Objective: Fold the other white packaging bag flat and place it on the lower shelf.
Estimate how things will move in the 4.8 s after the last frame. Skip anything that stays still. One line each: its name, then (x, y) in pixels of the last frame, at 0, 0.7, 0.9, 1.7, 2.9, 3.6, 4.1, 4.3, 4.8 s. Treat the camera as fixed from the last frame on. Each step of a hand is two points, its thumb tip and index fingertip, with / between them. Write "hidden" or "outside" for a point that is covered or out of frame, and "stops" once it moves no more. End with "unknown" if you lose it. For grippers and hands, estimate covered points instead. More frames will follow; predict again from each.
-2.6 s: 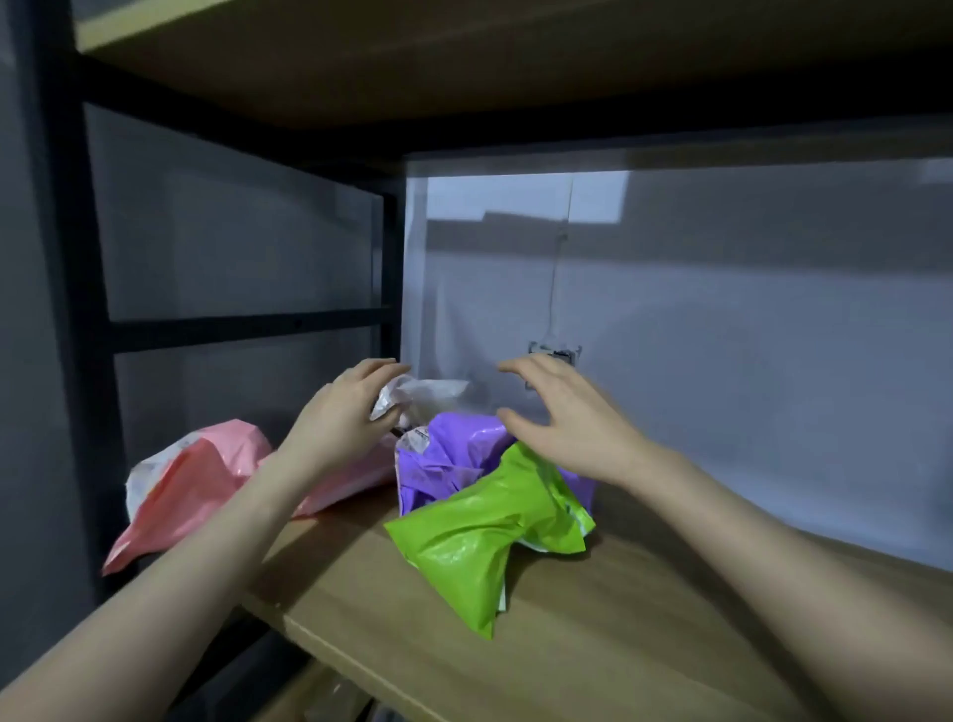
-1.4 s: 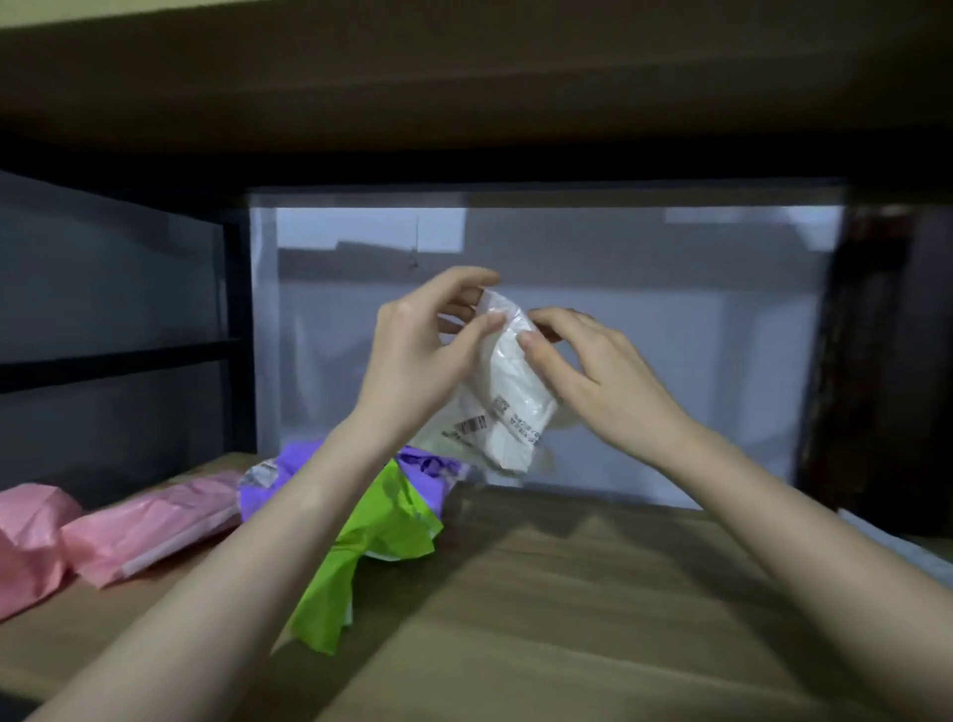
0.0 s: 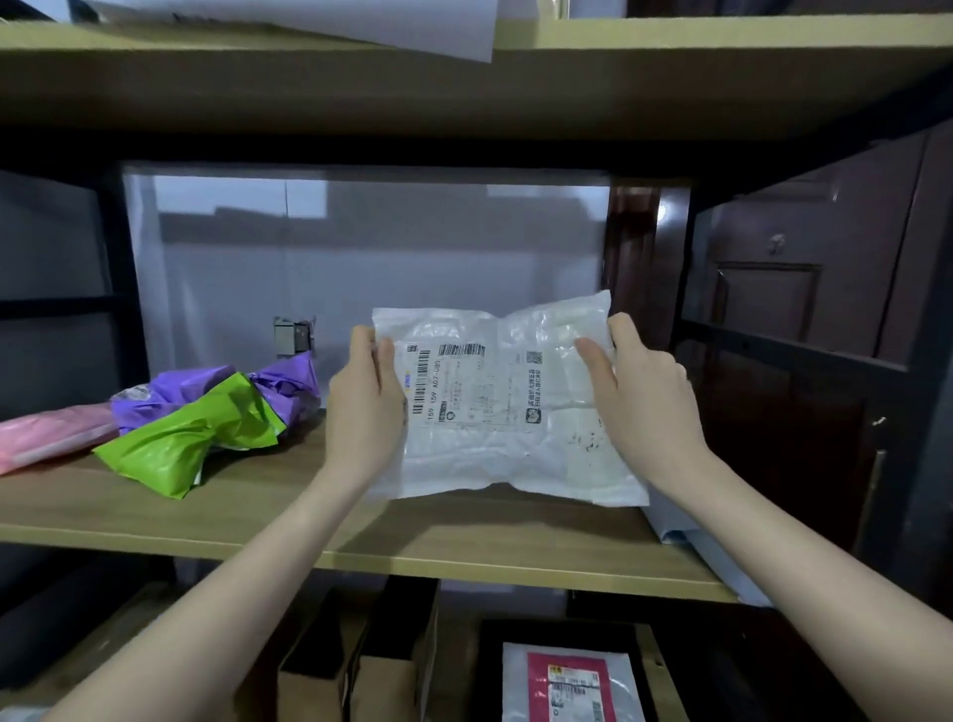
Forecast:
white padded mailer bag: (499, 402) (495, 496) (487, 497) (484, 514) (484, 513) (477, 511) (511, 533) (503, 655) outside
left hand: (383, 338)/(383, 357) (422, 409)/(423, 395) (468, 433)/(476, 412) (475, 488)/(485, 461) (478, 496)/(472, 454) (450, 457)/(425, 430) (424, 467)/(414, 417) (441, 505)/(453, 450) (539, 681)/(557, 660)
right hand: (582, 337)/(603, 350) (555, 427)/(557, 415) (498, 444)/(495, 412) (486, 492)/(482, 462) (482, 499)/(481, 467) (487, 491)/(489, 454) (535, 496)/(522, 439) (546, 514)/(540, 447) outside/(573, 659)

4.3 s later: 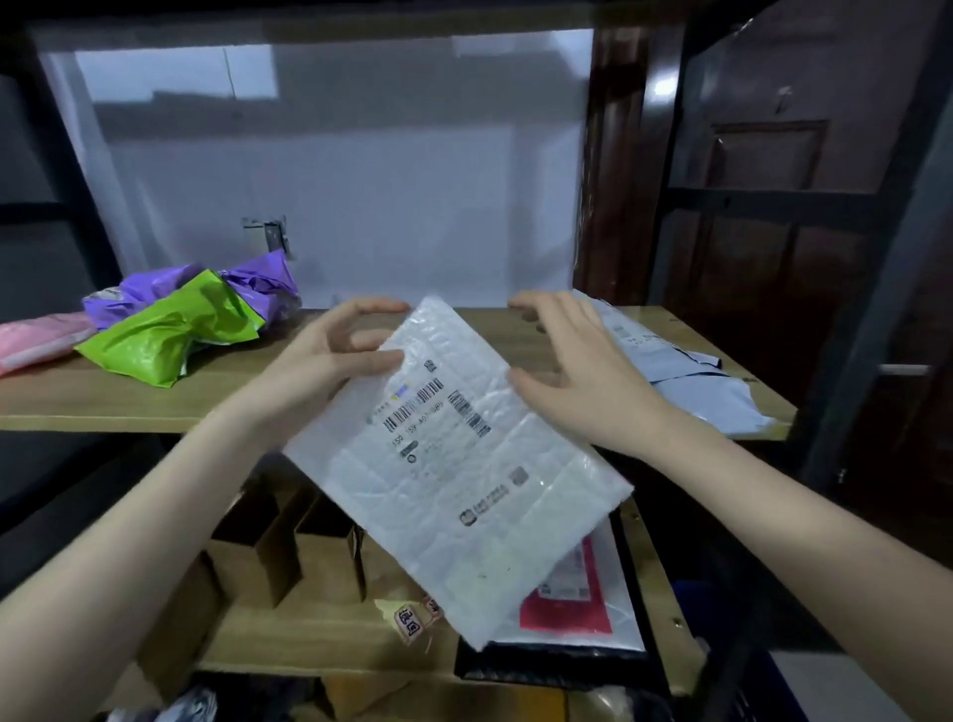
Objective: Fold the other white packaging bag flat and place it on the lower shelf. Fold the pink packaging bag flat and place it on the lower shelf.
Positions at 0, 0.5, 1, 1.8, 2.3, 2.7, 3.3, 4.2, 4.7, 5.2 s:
white padded mailer bag: (454, 464) (493, 646) (554, 590) (561, 578) (555, 589) (547, 556) stops
left hand: (405, 360)/(414, 311) (509, 510)/(527, 495) (497, 497)/(471, 488) (544, 568)/(528, 513) (543, 566)/(539, 533) (542, 570)/(533, 508) (502, 534)/(511, 471) (280, 308)/(294, 293) (83, 274)/(103, 257) outside
right hand: (507, 364)/(502, 303) (541, 556)/(542, 493) (599, 586)/(583, 564) (572, 562)/(575, 517) (548, 575)/(554, 536) (548, 584)/(556, 531) (533, 511)/(527, 460) (378, 323)/(356, 308) (197, 286)/(170, 261) outside

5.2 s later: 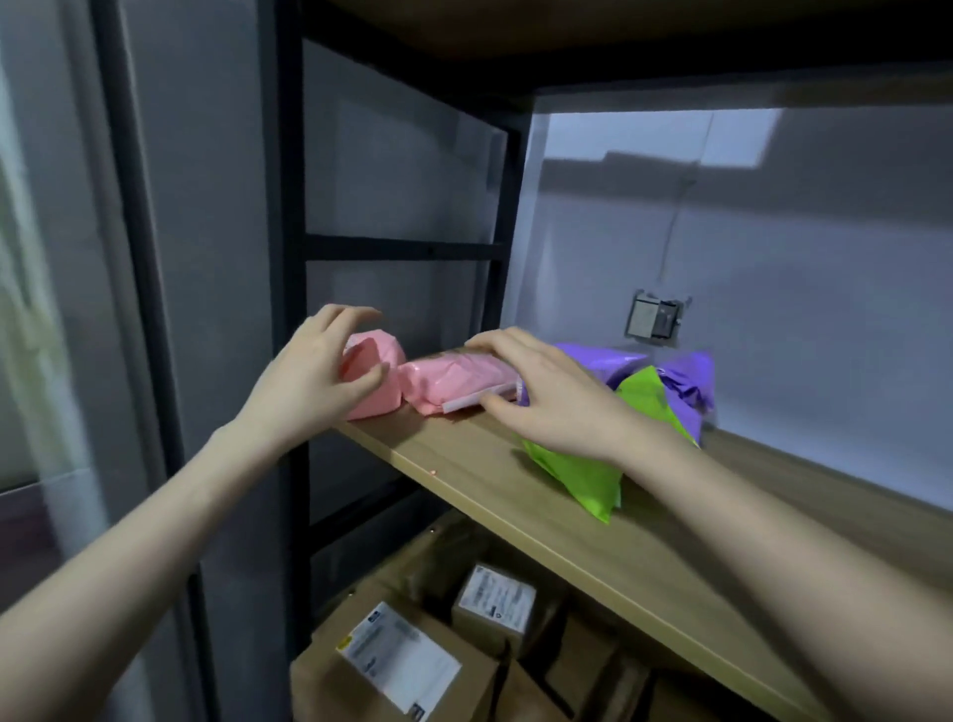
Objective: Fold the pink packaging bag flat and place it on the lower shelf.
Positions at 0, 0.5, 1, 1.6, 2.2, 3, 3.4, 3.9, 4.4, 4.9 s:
pink plastic mailer bag: (372, 372) (376, 334) outside hidden hidden outside outside outside outside outside
left hand: (385, 364)/(380, 316) (347, 302)/(347, 308) (743, 297)/(743, 304) outside outside outside outside outside outside outside
right hand: (484, 390)/(464, 343) (479, 399)/(460, 348) outside/(949, 337) unknown

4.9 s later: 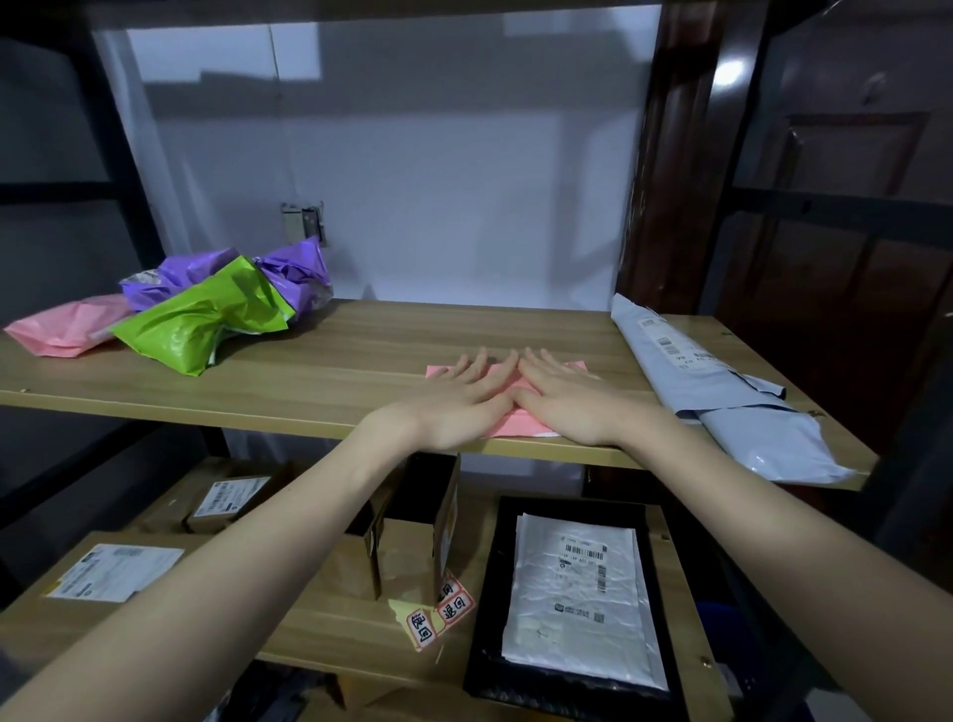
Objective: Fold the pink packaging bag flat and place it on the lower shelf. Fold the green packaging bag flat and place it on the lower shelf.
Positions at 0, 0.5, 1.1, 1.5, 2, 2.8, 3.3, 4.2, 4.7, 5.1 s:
pink plastic mailer bag: (517, 406) (497, 411) (570, 555) (583, 594) (574, 583) (571, 595) (573, 594) (574, 556) stops
left hand: (515, 394)/(517, 352) (460, 450)/(483, 419) (568, 472)/(582, 491) (551, 625)/(528, 577) (536, 576)/(548, 565) (567, 585)/(562, 548) (566, 585)/(564, 549) (477, 582)/(470, 525) (289, 418)/(291, 367) (196, 328)/(185, 289)
right hand: (505, 385)/(508, 352) (539, 414)/(523, 391) (634, 533)/(600, 517) (630, 590)/(616, 576) (614, 613)/(610, 580) (574, 588)/(578, 553) (572, 591)/(576, 554) (532, 550)/(528, 557) (394, 406)/(375, 367) (311, 322)/(305, 283)

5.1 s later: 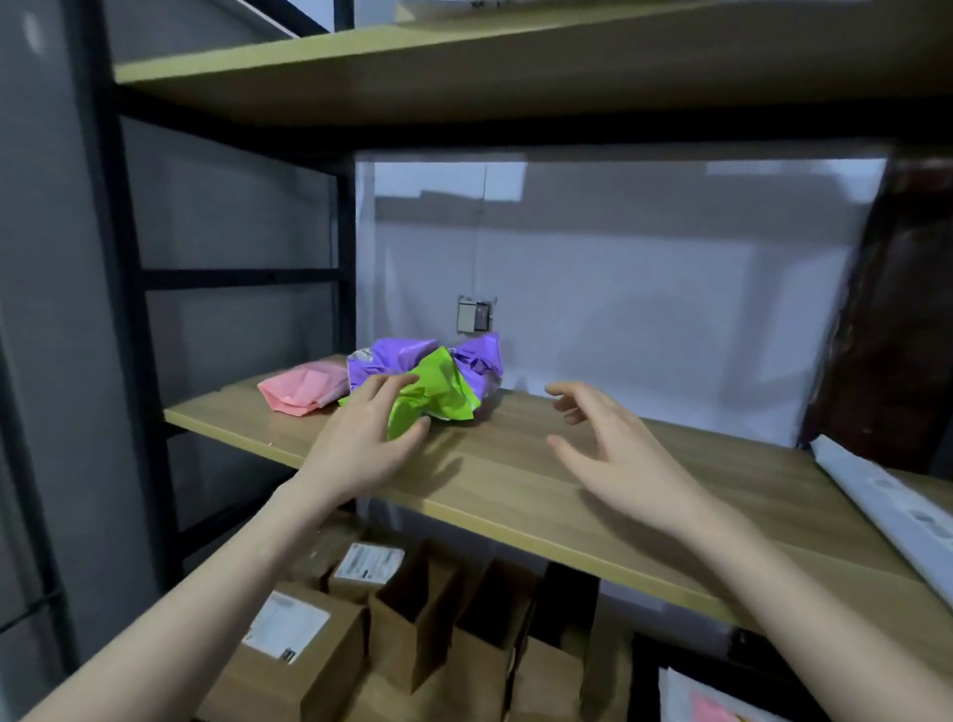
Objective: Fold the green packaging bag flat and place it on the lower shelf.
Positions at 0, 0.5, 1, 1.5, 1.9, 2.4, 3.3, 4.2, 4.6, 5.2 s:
green plastic mailer bag: (429, 390) (439, 397) (567, 412) (703, 460) (720, 442) (698, 475) (694, 521) stops
left hand: (432, 420)/(417, 378) (440, 393)/(421, 373) (549, 385)/(572, 379) (607, 386)/(641, 438) (657, 415)/(653, 419) (637, 421)/(619, 405) (679, 479)/(673, 462) (693, 479)/(686, 461) (697, 473)/(689, 460) (694, 487)/(662, 458)
right hand: (545, 435)/(540, 395) (505, 411)/(498, 386) (626, 367)/(617, 342) (744, 378)/(762, 400) (789, 367)/(794, 382) (780, 447)/(812, 476) (699, 488)/(689, 457) (700, 493)/(686, 461) (692, 495)/(682, 470) (698, 490)/(683, 472)

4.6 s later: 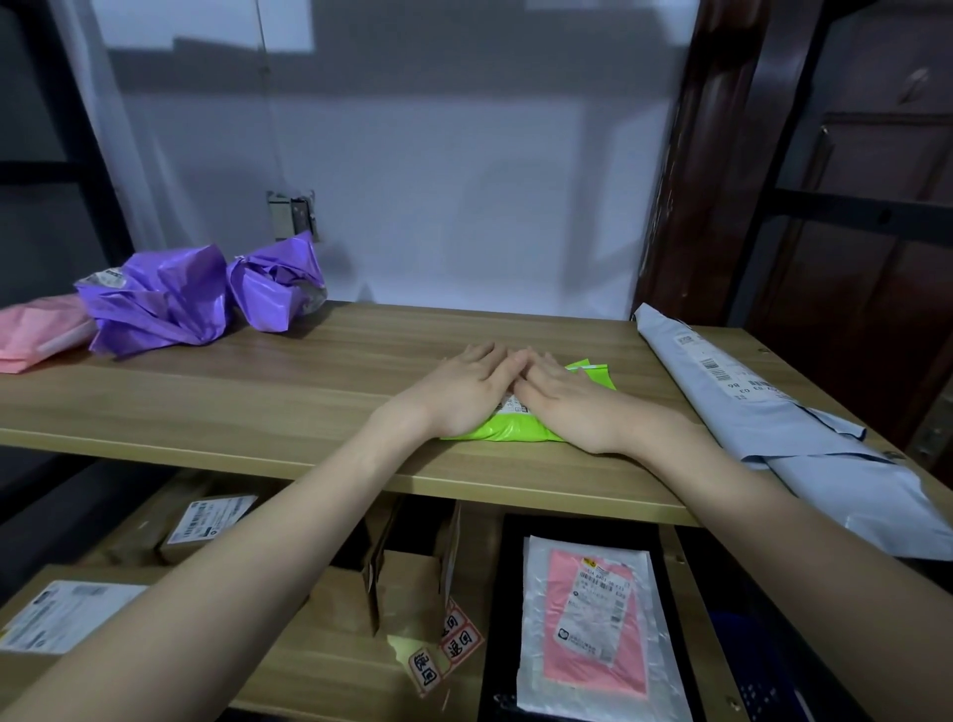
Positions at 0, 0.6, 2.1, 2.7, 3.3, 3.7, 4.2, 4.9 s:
green plastic mailer bag: (517, 405) (516, 404) outside (588, 622) (583, 620) (581, 622) (589, 626) (589, 626)
left hand: (515, 359)/(516, 346) (509, 374)/(490, 349) (595, 673)/(576, 635) (566, 600)/(549, 555) (576, 619)/(568, 574) (575, 619)/(568, 577) (577, 619)/(564, 548) (557, 633)/(575, 585)
right hand: (513, 382)/(510, 358) (515, 376)/(507, 360) (664, 676)/(650, 641) (618, 631)/(624, 566) (587, 620)/(591, 579) (584, 623)/(588, 581) (596, 618)/(595, 570) (628, 636)/(597, 612)

